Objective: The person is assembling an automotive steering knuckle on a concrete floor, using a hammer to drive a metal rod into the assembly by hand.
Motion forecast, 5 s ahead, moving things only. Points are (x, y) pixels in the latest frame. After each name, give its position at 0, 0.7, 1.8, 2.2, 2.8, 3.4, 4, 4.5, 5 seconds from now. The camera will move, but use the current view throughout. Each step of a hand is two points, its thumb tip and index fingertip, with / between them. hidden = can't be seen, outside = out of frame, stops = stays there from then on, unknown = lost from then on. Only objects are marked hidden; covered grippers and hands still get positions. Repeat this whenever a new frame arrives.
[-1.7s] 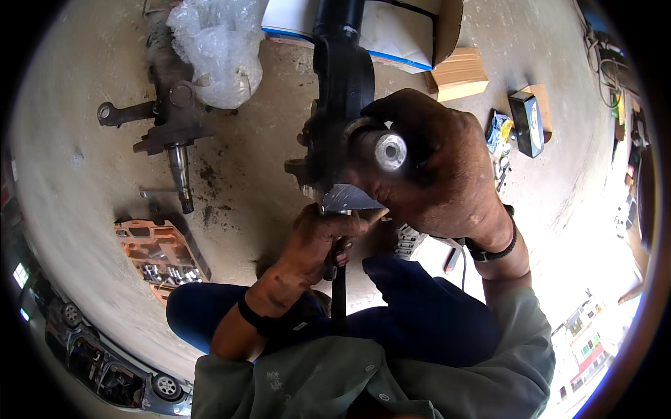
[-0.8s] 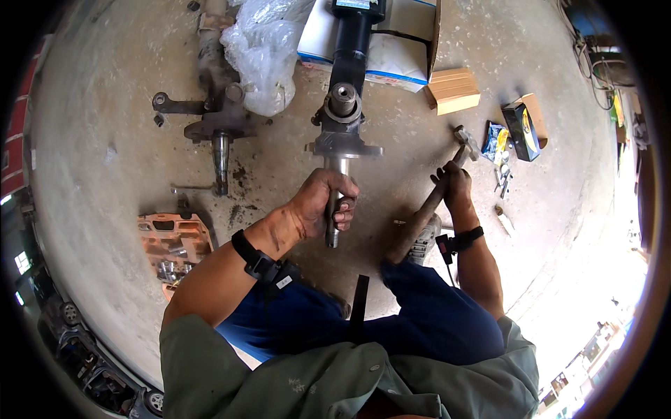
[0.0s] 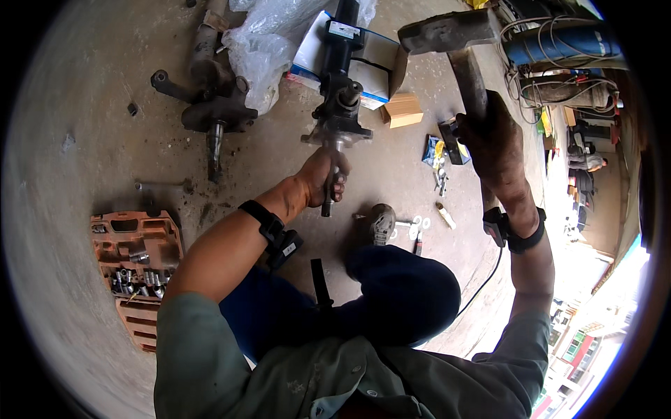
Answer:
sledgehammer with wooden handle: (472, 86) (400, 103) (399, 84) (399, 100) (402, 73) (472, 39) (441, 50) (419, 64) (396, 94)
right hand: (458, 115)/(467, 102) (430, 123)/(436, 108) (431, 105)/(434, 93) (422, 126)/(423, 114) (430, 101)/(433, 86) (455, 68)/(466, 50) (432, 98)/(440, 77) (432, 106)/(432, 92) (424, 115)/(425, 103)

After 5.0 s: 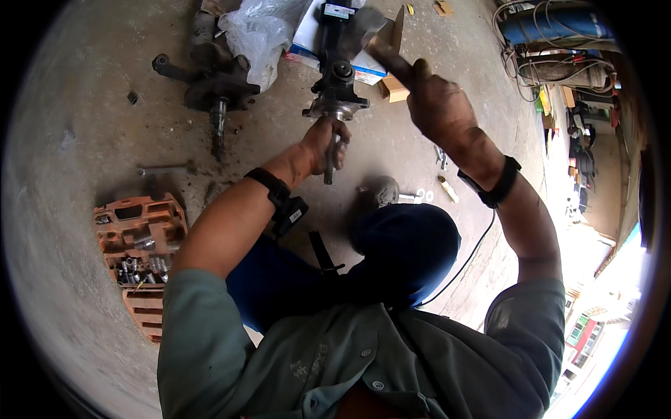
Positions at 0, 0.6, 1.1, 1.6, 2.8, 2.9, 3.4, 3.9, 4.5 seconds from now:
sledgehammer with wooden handle: (394, 63) (381, 70) (387, 66) (386, 75) (408, 154) (407, 156) (426, 135) (387, 85) (414, 71)
steering knuckle with shiny spindle: (335, 106) (335, 107) (334, 106) (335, 106) (309, 108) (310, 110) (324, 108) (333, 107) (329, 105)
left hand: (343, 129)/(341, 137) (346, 130)/(343, 135) (343, 130)/(341, 138) (343, 125)/(344, 136) (315, 140)/(312, 143) (316, 141)/(313, 144) (336, 139)/(331, 145) (340, 162)/(344, 142) (332, 158)/(342, 136)
right hand: (422, 81)/(422, 70) (412, 87)/(408, 73) (419, 81)/(415, 65) (412, 98)/(413, 89) (403, 175)/(413, 168) (405, 173)/(412, 169) (421, 143)/(424, 154) (397, 111)/(410, 112) (398, 106)/(410, 106)

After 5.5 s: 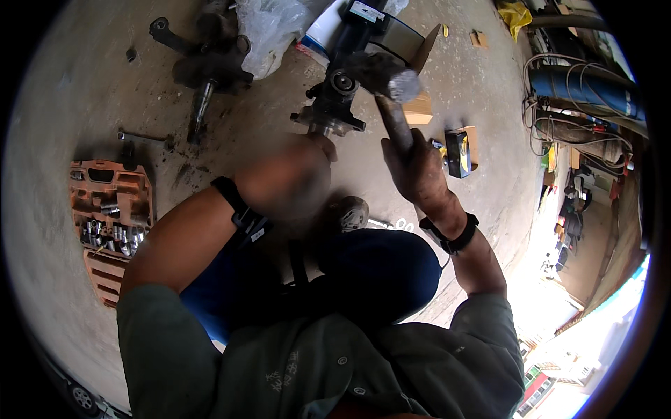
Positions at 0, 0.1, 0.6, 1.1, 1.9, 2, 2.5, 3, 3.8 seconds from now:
sledgehammer with wooden handle: (397, 126) (390, 124) (387, 118) (401, 113) (396, 113) (406, 113) (381, 125) (388, 113) (394, 113)
left hand: (325, 170)/(332, 163) (327, 173)/(332, 163) (322, 174)/(327, 166) (333, 150)/(331, 157) (334, 151)/(330, 157) (333, 153)/(331, 158) (327, 172)/(336, 157) (327, 172)/(336, 157) (310, 179)/(329, 159)

